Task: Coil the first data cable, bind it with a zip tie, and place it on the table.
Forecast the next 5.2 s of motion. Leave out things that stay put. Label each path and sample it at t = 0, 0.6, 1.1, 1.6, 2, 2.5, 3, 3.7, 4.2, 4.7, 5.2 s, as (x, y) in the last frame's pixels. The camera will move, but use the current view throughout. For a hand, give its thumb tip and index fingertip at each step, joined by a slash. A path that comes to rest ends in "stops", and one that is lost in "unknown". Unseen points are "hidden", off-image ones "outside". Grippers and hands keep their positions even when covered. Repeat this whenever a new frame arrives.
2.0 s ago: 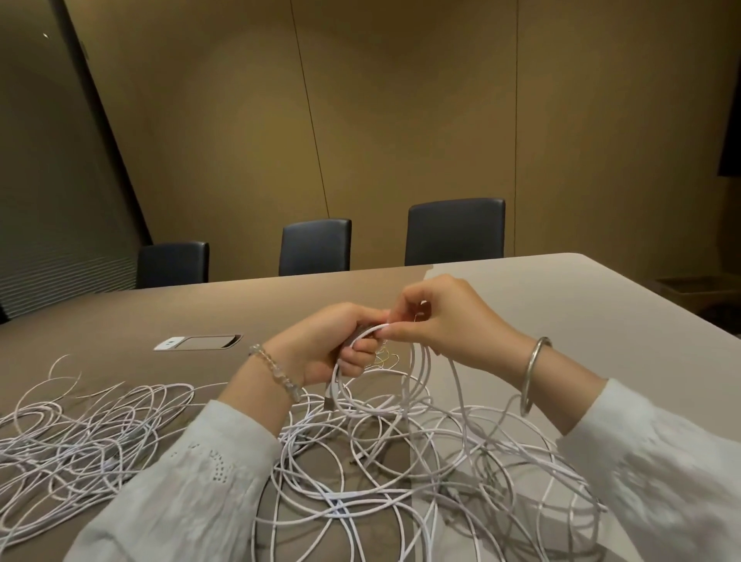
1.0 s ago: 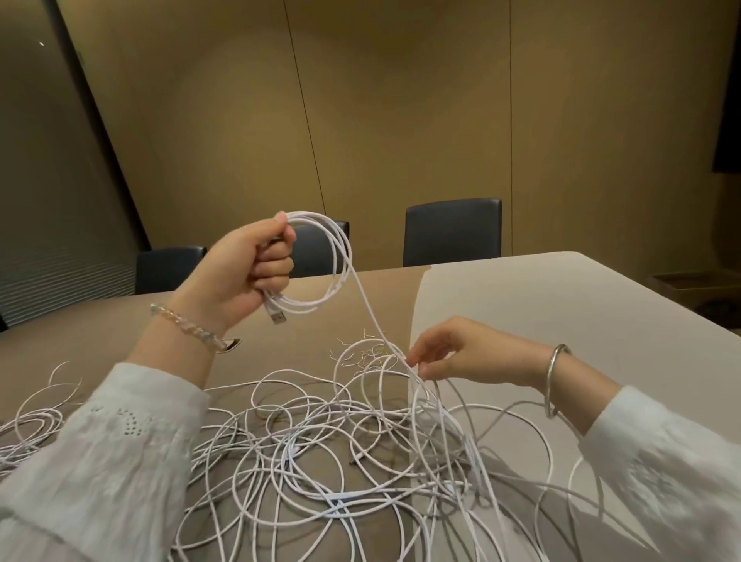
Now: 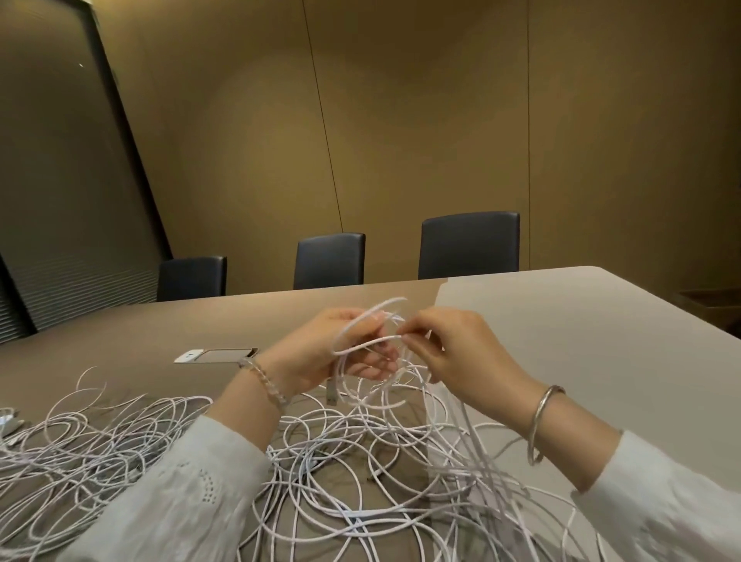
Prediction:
white USB data cable: (370, 348) (385, 342) (378, 344) (374, 360) (381, 354) (348, 311) (307, 286) (349, 333) (375, 367) (348, 330) (327, 346)
left hand: (388, 318)/(392, 341) (389, 309)/(396, 331) (371, 302)/(381, 316) (379, 314)/(386, 338) (374, 302)/(379, 322) (321, 266)/(328, 286) (266, 251)/(279, 267) (330, 294)/(331, 322) (393, 344)/(375, 353) (349, 304)/(345, 313) (330, 323)/(323, 337)
right hand: (401, 334)/(396, 335) (420, 303)/(409, 321) (421, 320)/(418, 323) (416, 315)/(410, 323) (391, 357)/(382, 332) (404, 371)/(397, 365) (432, 404)/(432, 414) (398, 355)/(403, 351) (388, 354)/(396, 345) (406, 393)/(389, 370) (433, 323)/(438, 360)

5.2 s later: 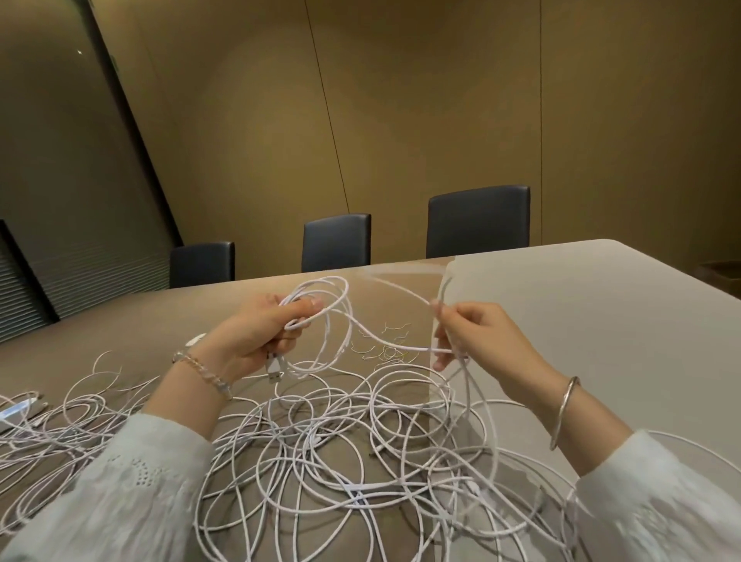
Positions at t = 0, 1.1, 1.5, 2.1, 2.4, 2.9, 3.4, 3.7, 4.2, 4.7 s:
white USB data cable: (322, 324) (346, 333) (355, 341) (275, 296) (254, 297) (363, 357) (308, 280) (273, 265) (333, 310) (349, 335)
left hand: (324, 302)/(318, 316) (337, 311)/(342, 317) (348, 310)/(333, 328) (245, 260)/(231, 278) (228, 259)/(222, 280) (360, 302)/(344, 331) (275, 234)/(263, 260) (235, 223)/(235, 248) (341, 275)/(340, 312) (346, 281)/(328, 311)
right hand: (429, 299)/(435, 336) (396, 320)/(383, 326) (375, 306)/(368, 319) (420, 381)/(432, 393) (417, 364)/(410, 364) (353, 299)/(357, 299) (397, 382)/(405, 386) (412, 394)/(418, 377) (349, 358)/(361, 371) (395, 360)/(403, 360)

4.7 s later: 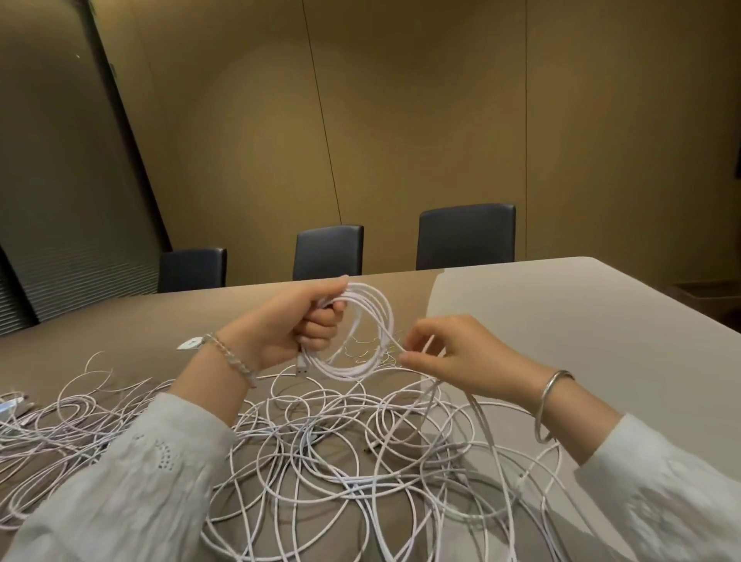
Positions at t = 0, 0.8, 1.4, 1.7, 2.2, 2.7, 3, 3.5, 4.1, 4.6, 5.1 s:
white USB data cable: (353, 331) (299, 291) (304, 288) (320, 309) (346, 346) (350, 345) (360, 349) (355, 336) (302, 304) (384, 359) (391, 309)
left hand: (352, 281)/(335, 308) (280, 251)/(278, 274) (278, 248)/(282, 272) (300, 264)/(303, 296) (363, 299)/(351, 341) (368, 296)/(364, 332) (367, 291)/(359, 324) (347, 290)/(355, 312) (277, 261)/(286, 283) (382, 316)/(383, 335) (369, 274)/(366, 290)
right hand: (394, 354)/(401, 355) (404, 367)/(419, 379) (362, 377)/(368, 373) (354, 345)/(348, 341) (346, 326)/(371, 316) (370, 310)/(364, 311) (366, 356)/(358, 286) (375, 320)/(366, 319) (356, 390)/(357, 402) (373, 333)/(391, 334) (444, 364)/(441, 363)

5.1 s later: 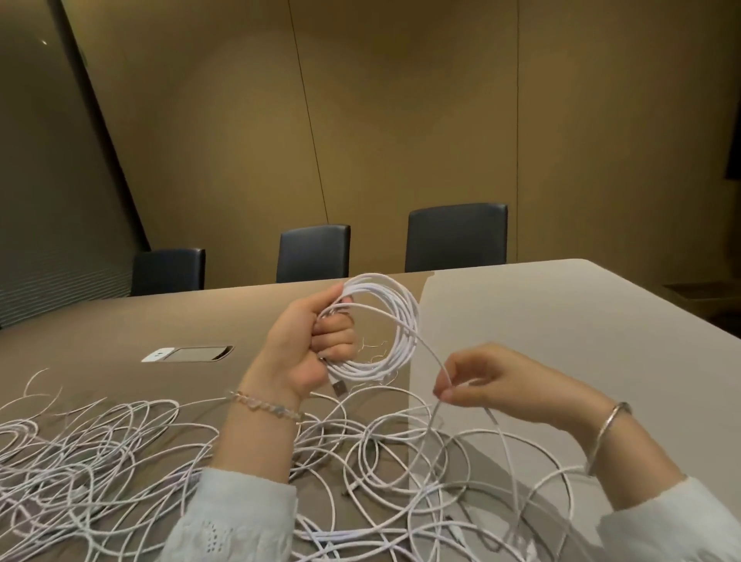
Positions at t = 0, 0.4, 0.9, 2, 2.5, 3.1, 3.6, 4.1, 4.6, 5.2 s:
white USB data cable: (373, 328) (377, 341) (399, 335) (391, 345) (427, 364) (393, 337) (321, 321) (375, 322) (395, 331) (397, 347)
left hand: (346, 286)/(341, 307) (356, 303)/(358, 323) (360, 284)/(375, 319) (380, 296)/(381, 328) (424, 305)/(414, 343) (372, 287)/(366, 321) (279, 290)/(291, 313) (341, 277)/(354, 311) (380, 283)/(377, 324) (397, 320)/(386, 331)
right hand: (435, 394)/(432, 392) (461, 352)/(467, 355) (485, 339)/(472, 339) (425, 360)/(425, 363) (442, 325)/(428, 318) (439, 338)/(430, 333) (457, 368)/(457, 373) (422, 387)/(412, 381) (442, 361)/(435, 363) (446, 350)/(449, 332)

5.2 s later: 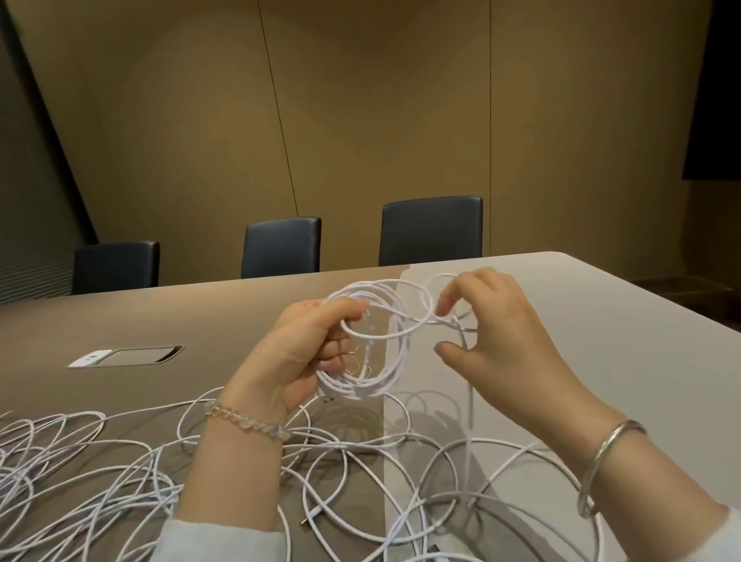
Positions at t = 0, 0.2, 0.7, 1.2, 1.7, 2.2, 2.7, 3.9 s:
white USB data cable: (368, 338) (326, 333) (296, 334) (372, 347) (391, 368) (386, 351) (333, 328) (385, 340)
left hand: (368, 306)/(354, 319) (320, 301)/(311, 314) (292, 301)/(286, 313) (372, 315)/(357, 322) (405, 343)/(382, 350) (371, 321)/(338, 329) (314, 294)/(285, 315) (372, 288)/(365, 321)
right hand: (429, 341)/(434, 317) (465, 321)/(474, 321) (481, 393)/(480, 389) (434, 331)/(426, 327) (423, 319)/(416, 319) (463, 326)/(424, 296) (445, 388)/(444, 405) (435, 300)/(419, 303)

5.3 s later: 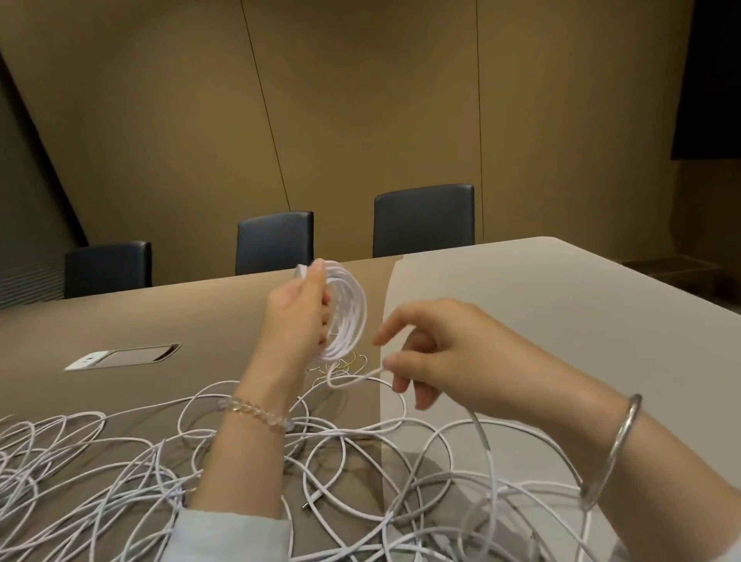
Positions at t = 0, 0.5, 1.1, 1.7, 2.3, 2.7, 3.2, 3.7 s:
white USB data cable: (336, 311) (389, 370) (309, 307) (350, 335) (389, 344) (401, 350) (327, 317) (337, 314)
left hand: (319, 260)/(325, 300) (391, 298)/(384, 338) (272, 270)/(269, 295) (343, 276)/(336, 317) (396, 281)/(378, 321) (384, 272)/(396, 318) (288, 254)/(290, 291) (298, 250)/(300, 289)
right hand: (382, 352)/(374, 349) (388, 323)/(422, 301) (417, 422)/(403, 423) (407, 297)/(389, 298) (423, 267)/(402, 291) (412, 290)/(408, 264) (426, 358)/(419, 353) (396, 335)/(389, 309)

